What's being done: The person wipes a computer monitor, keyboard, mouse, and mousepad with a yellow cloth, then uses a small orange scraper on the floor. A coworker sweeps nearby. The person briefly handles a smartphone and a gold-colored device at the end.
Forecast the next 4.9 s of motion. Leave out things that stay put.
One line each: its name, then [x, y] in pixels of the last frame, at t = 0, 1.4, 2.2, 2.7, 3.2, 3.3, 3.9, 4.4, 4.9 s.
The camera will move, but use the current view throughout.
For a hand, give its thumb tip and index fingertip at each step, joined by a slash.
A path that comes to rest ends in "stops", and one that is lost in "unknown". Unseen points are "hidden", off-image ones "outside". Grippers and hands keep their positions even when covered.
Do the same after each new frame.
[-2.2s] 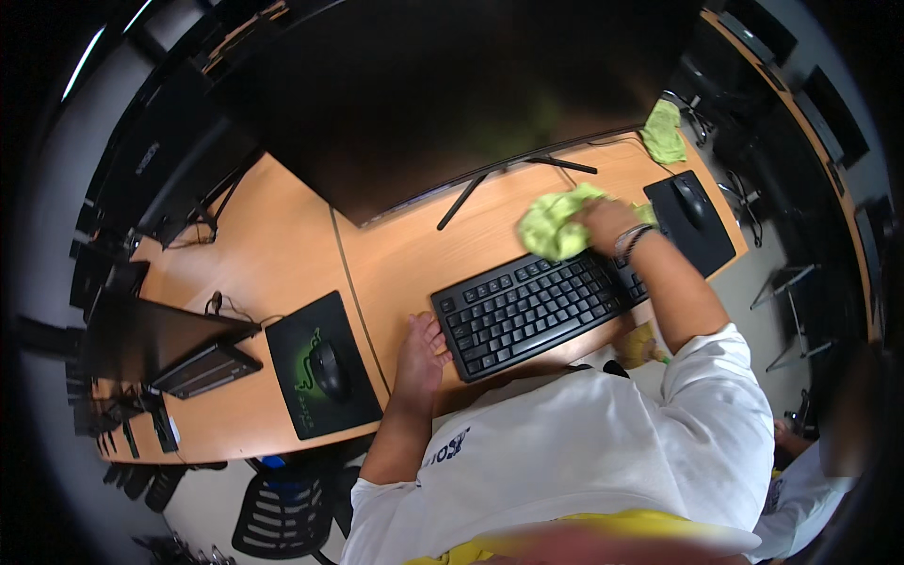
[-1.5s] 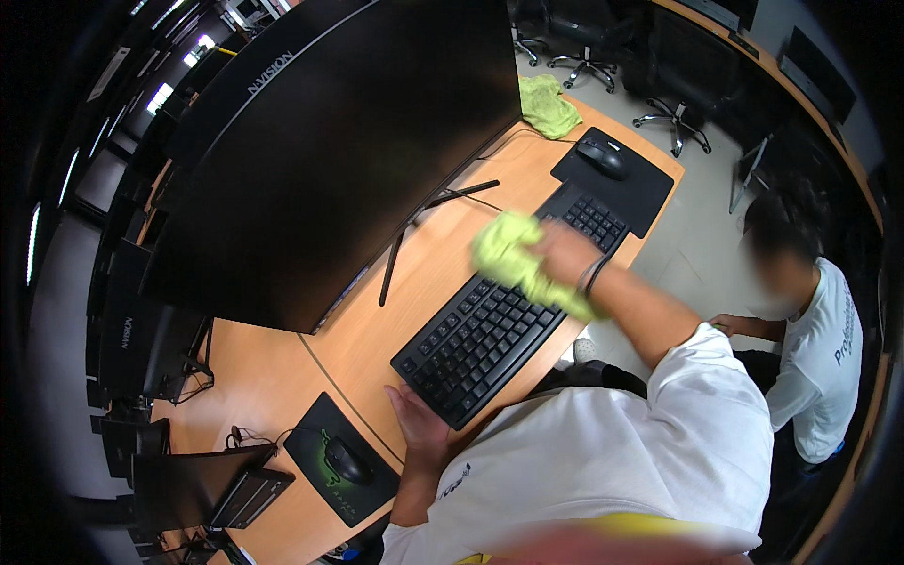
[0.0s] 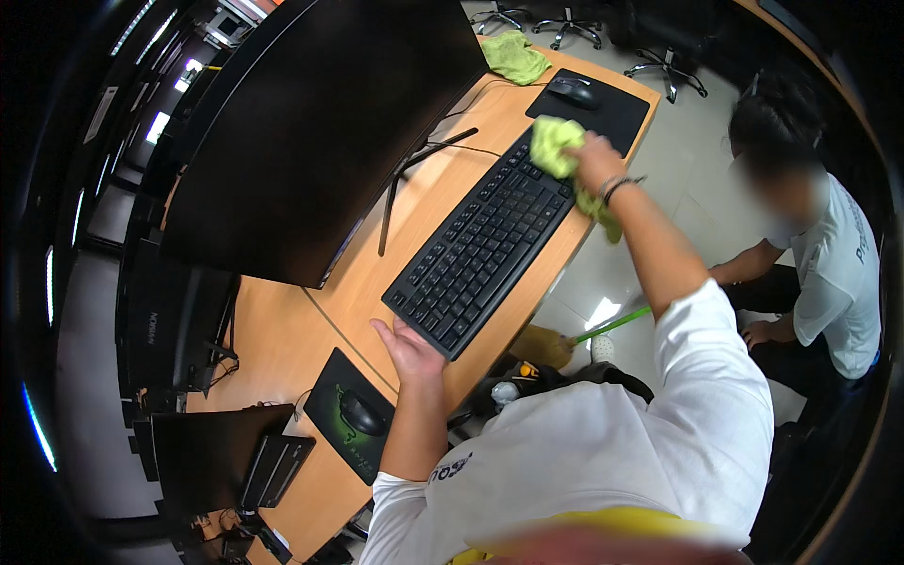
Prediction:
yellow-green cloth: [562, 153] [575, 138] [587, 172] [444, 238] [413, 264] [443, 220] [554, 105] [597, 136] [566, 140]
black keyboard: [487, 243] [496, 235] [488, 242] [495, 241] [508, 244] [504, 253] [506, 242] [491, 230] [466, 248]
left hand: [370, 321]/[409, 290] [366, 327]/[403, 296] [376, 315]/[416, 282] [396, 318]/[420, 295] [391, 336]/[421, 310] [386, 337]/[417, 310] [383, 326]/[411, 305] [376, 307]/[390, 291] [364, 321]/[385, 309]
right hand: [570, 177]/[554, 161] [590, 164]/[575, 144] [591, 208]/[579, 183] [465, 232]/[442, 233] [439, 262]/[411, 273] [467, 203]/[434, 212] [570, 115]/[553, 117] [604, 140]/[594, 115] [575, 147]/[566, 118]

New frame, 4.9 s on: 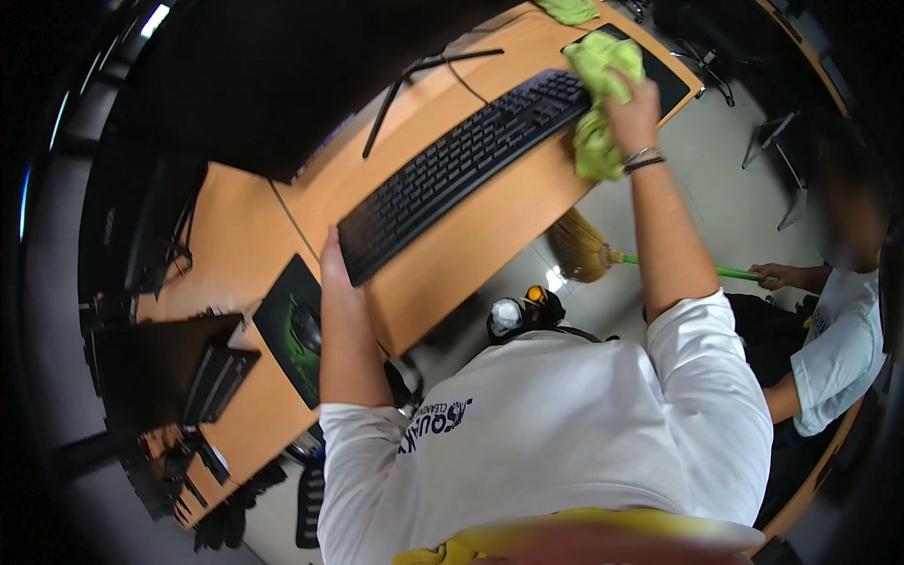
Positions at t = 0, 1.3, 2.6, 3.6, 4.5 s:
yellow-green cloth: [602, 88] [714, 271] [694, 395] [637, 307] [523, 256]
left hand: [332, 227]/[357, 218] [338, 214]/[364, 199] [349, 207]/[374, 190] [332, 220]/[358, 203] [338, 223]/[365, 205]
right hand: [609, 98]/[609, 67] [733, 338]/[768, 287] [690, 457]/[742, 442] [673, 378]/[713, 334] [539, 329]/[522, 290]

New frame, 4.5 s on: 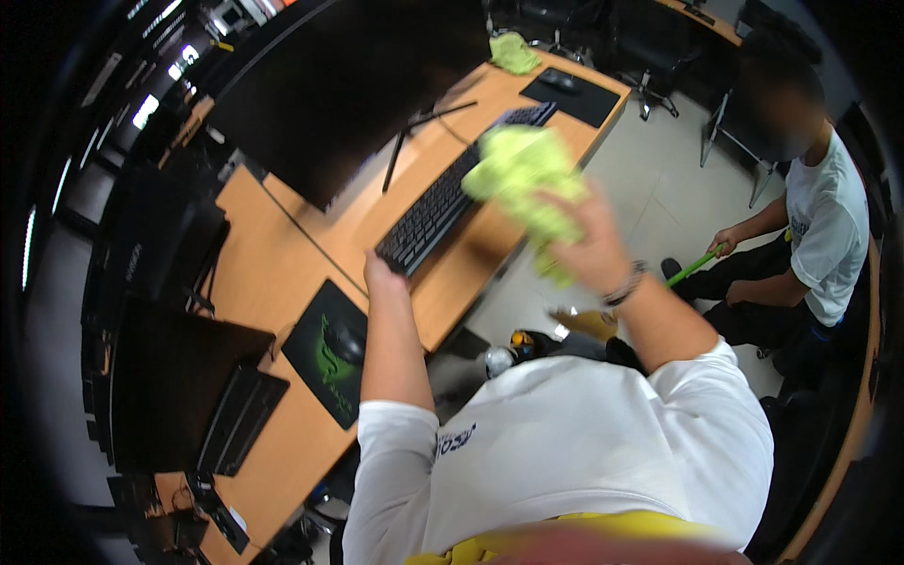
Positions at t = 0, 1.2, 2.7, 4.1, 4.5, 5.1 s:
yellow-green cloth: [525, 181] [545, 92] [496, 77] [447, 160] [471, 130] [402, 199]
black keyboard: [455, 194] [457, 159] [414, 139] stops
left hand: [366, 247]/[387, 233] [350, 246]/[374, 237] [335, 228]/[345, 227] [332, 226]/[349, 215] [335, 224]/[351, 215] [330, 223]/[353, 208]
right hand: [552, 244]/[531, 199] [545, 75]/[526, 67] [495, 71]/[508, 47] [466, 145]/[453, 130] [468, 121]/[468, 104] [413, 193]/[387, 172]

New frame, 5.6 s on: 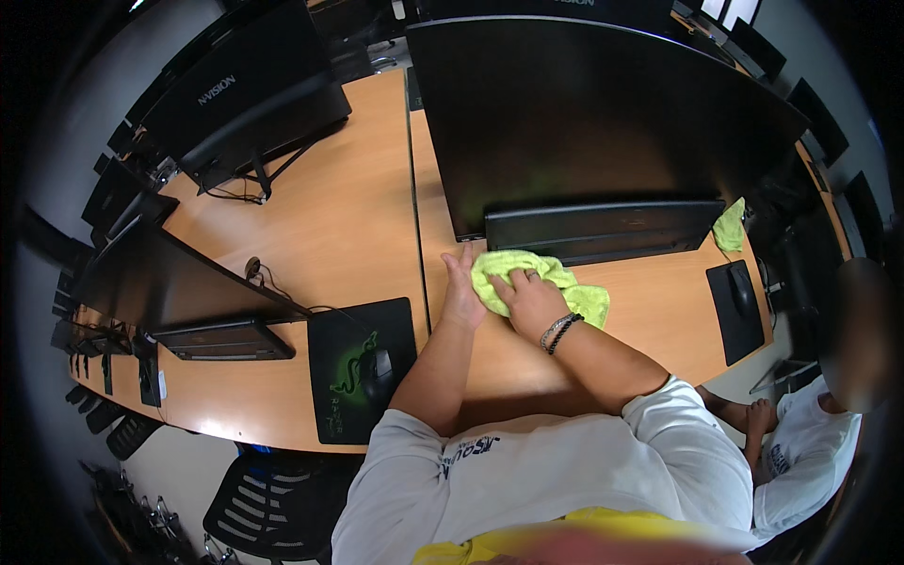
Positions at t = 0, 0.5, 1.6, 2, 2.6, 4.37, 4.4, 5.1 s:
yellow-green cloth: [534, 282] [532, 280] [709, 379] [572, 321] [666, 353] [736, 327] [749, 317] [750, 297]
black wired mouse: [740, 291] [740, 291] [740, 291] [740, 291] [740, 291] [718, 278] [718, 276] [712, 267]
left hand: [438, 252]/[474, 242] [412, 257]/[455, 243] [466, 307]/[445, 287] [489, 364]/[456, 330] [714, 296]/[719, 268] [703, 248]/[726, 265] [703, 250]/[726, 265] [699, 248]/[715, 251]
right hand: [513, 306]/[497, 276] [500, 303]/[495, 286] [686, 394]/[703, 372] [560, 358]/[557, 327] [635, 378]/[631, 349] [736, 351]/[734, 322] [750, 338]/[750, 309] [754, 312]/[750, 293]

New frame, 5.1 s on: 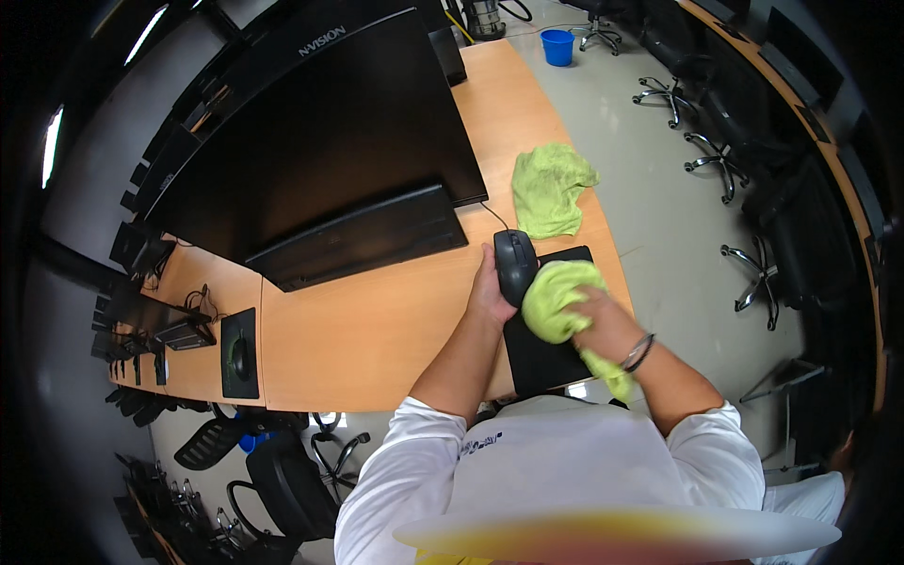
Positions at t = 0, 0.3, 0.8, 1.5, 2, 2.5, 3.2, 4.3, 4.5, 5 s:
yellow-green cloth: [562, 304] [538, 269] [499, 280] [502, 270] [637, 289] [705, 330] [681, 495] [750, 465] [770, 426] [787, 403]
black wired mouse: [516, 264] [509, 273] hidden hidden [456, 291] [411, 309] [397, 311] stops
black mousepad with white logo: [548, 336] [548, 336] [548, 336] [548, 336] [548, 336] [548, 336] [567, 320] [764, 407] [794, 458] [757, 411]
left hand: [480, 243]/[522, 242] [491, 242]/[533, 240] [491, 250]/[521, 247] [476, 249]/[507, 242] [464, 274]/[468, 249] [422, 329]/[409, 280] [543, 267]/[538, 251] [783, 357]/[778, 378] [806, 375]/[817, 405] [775, 361]/[786, 374]
right hand: [575, 325]/[562, 297] [541, 269]/[546, 239] [501, 322]/[503, 292] [503, 308]/[511, 276] [666, 319]/[658, 271] [722, 360]/[738, 320] [665, 530]/[700, 508] [742, 466]/[769, 443] [729, 434]/[770, 411] [782, 394]/[804, 371]

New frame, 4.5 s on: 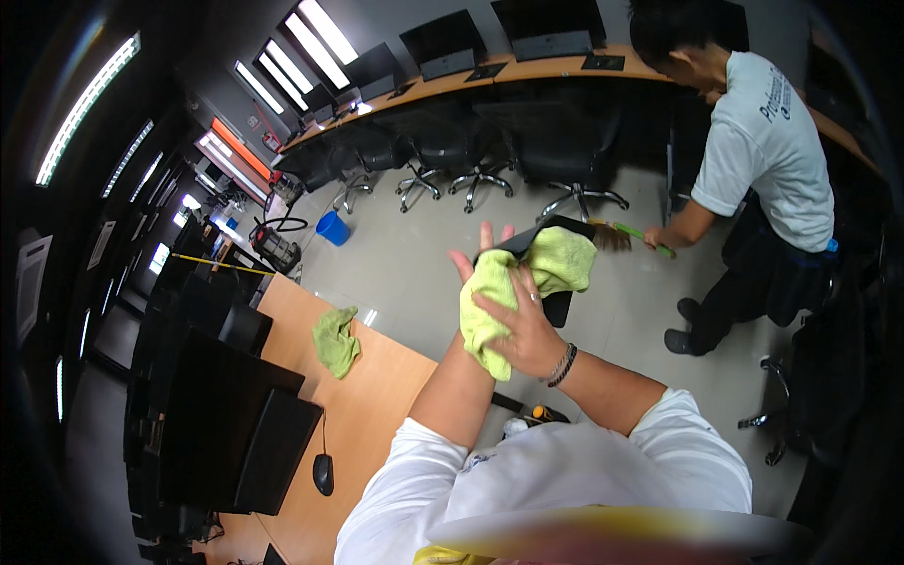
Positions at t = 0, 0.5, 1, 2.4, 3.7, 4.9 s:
yellow-green cloth: [511, 290] [509, 264] [498, 299] [550, 296] [521, 376] [571, 331]
black mousepad with white logo: [548, 268] [487, 301] [497, 363] [513, 349] [488, 300] [514, 328]
left hand: [447, 252]/[511, 231] [448, 273]/[503, 252] [462, 294]/[507, 274] [499, 307]/[531, 294] [455, 264]/[485, 262] [487, 295]/[494, 276]
right hand: [488, 335]/[481, 291] [487, 270]/[488, 237] [479, 298]/[488, 277] [543, 265]/[550, 262] [527, 387]/[511, 367] [582, 308]/[580, 293]

